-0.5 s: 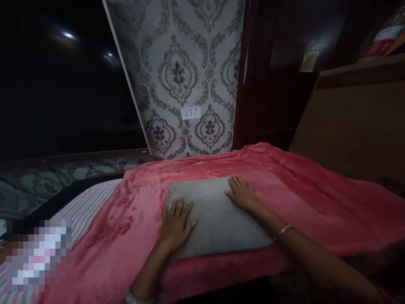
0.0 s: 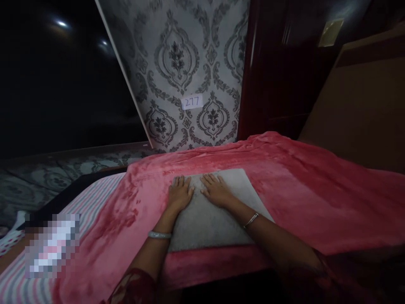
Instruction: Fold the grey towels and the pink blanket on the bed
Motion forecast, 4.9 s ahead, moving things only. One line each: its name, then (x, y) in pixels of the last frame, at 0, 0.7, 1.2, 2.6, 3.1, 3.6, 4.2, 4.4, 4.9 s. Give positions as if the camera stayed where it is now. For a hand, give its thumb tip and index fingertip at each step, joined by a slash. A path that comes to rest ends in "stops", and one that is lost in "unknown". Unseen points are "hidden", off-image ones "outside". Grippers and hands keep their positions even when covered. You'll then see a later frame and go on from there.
left hand: (193, 187)/(189, 178) (193, 188)/(190, 178) (201, 216)/(200, 200) (184, 232)/(186, 216) (184, 232)/(186, 215) (183, 232)/(186, 216) (193, 199)/(191, 186) (194, 201)/(191, 188) (186, 202)/(186, 194)
right hand: (202, 190)/(202, 179) (228, 200)/(229, 185) (225, 224)/(226, 202) (249, 241)/(245, 214) (232, 225)/(229, 200) (246, 225)/(246, 204) (199, 197)/(196, 184) (215, 192)/(215, 178) (245, 186)/(243, 172)

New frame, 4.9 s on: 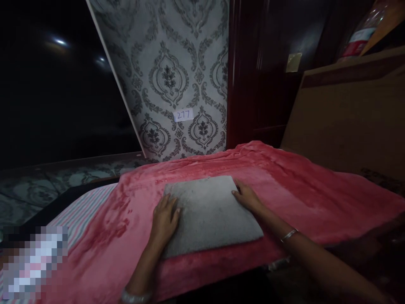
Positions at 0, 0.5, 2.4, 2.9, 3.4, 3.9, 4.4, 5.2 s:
folded grey towel: (206, 213) (203, 214) (207, 219) (174, 239) (169, 240) (192, 215) (192, 215) (193, 206)
left hand: (177, 208)/(178, 201) (195, 257)/(206, 251) (200, 242)/(198, 236) (133, 260)/(132, 252) (134, 245)/(132, 234) (152, 200)/(152, 198) (162, 203)/(154, 190) (161, 218)/(149, 205)
right hand: (233, 191)/(231, 179) (235, 196)/(228, 196) (235, 299)/(230, 303) (232, 195)/(229, 194) (198, 194)/(202, 196) (230, 196)/(228, 197) (221, 190)/(220, 183) (227, 203)/(224, 195)

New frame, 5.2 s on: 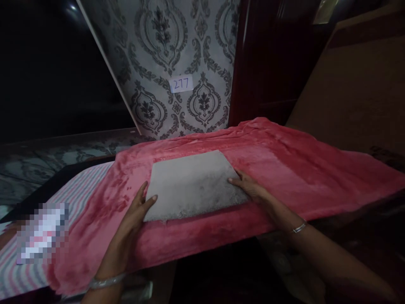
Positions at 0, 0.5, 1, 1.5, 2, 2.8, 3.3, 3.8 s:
left hand: (159, 196)/(147, 184) (177, 190)/(170, 174) (235, 206)/(224, 182) (187, 197)/(176, 185) (227, 181)/(221, 169) (181, 189)/(172, 177) (187, 182)/(179, 170) (213, 166)/(207, 157)
right hand: (227, 181)/(224, 173) (236, 182)/(234, 169) (236, 190)/(230, 178) (236, 185)/(233, 174) (227, 175)/(224, 165) (226, 167)/(225, 160) (217, 158)/(217, 152) (219, 159)/(219, 153)

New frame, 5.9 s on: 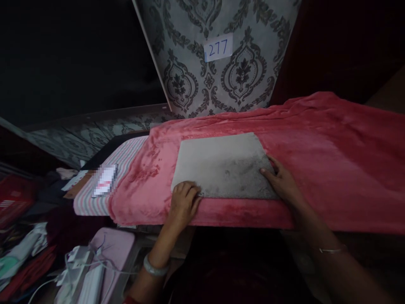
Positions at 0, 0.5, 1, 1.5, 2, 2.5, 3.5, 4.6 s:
folded grey towel: (223, 165) (221, 166) (218, 165) (216, 165) (214, 165) (213, 165) (216, 164) (219, 163)
left hand: (201, 196)/(201, 191) (201, 193)/(202, 194) (221, 180)/(223, 168) (246, 179)/(242, 163) (255, 148)/(245, 136) (261, 143)/(252, 134) (241, 174)/(241, 156) (191, 179)/(187, 167)

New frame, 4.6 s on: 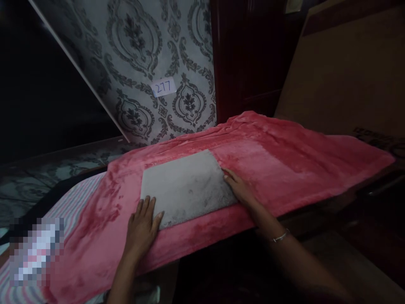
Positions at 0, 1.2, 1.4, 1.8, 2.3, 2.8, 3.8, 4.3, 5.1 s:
left hand: (159, 212)/(154, 199) (227, 196)/(218, 178) (228, 196)/(218, 178) (223, 195)/(217, 177) (214, 191)/(211, 177) (226, 184)/(219, 170) (195, 177)/(191, 165) (189, 173)/(187, 163) (217, 197)/(210, 179)
right hand: (225, 177)/(220, 169) (226, 186)/(221, 175) (226, 186)/(222, 175) (220, 178)/(215, 169) (214, 168)/(214, 161) (217, 171)/(212, 165) (213, 161)/(213, 155) (209, 161)/(209, 153) (212, 165)/(213, 157)

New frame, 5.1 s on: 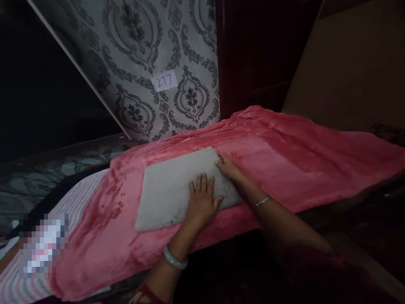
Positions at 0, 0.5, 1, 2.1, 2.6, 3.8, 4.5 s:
left hand: (219, 196)/(212, 177) (192, 205)/(183, 188) (170, 211)/(165, 197) (234, 221)/(229, 196) (237, 215)/(229, 189) (152, 209)/(145, 200) (150, 186)/(154, 187)
right hand: (214, 162)/(215, 154) (216, 170)/(218, 158) (219, 170)/(219, 161) (223, 177)/(219, 167) (224, 177)/(219, 167) (223, 178)/(220, 169) (216, 178)/(215, 177)

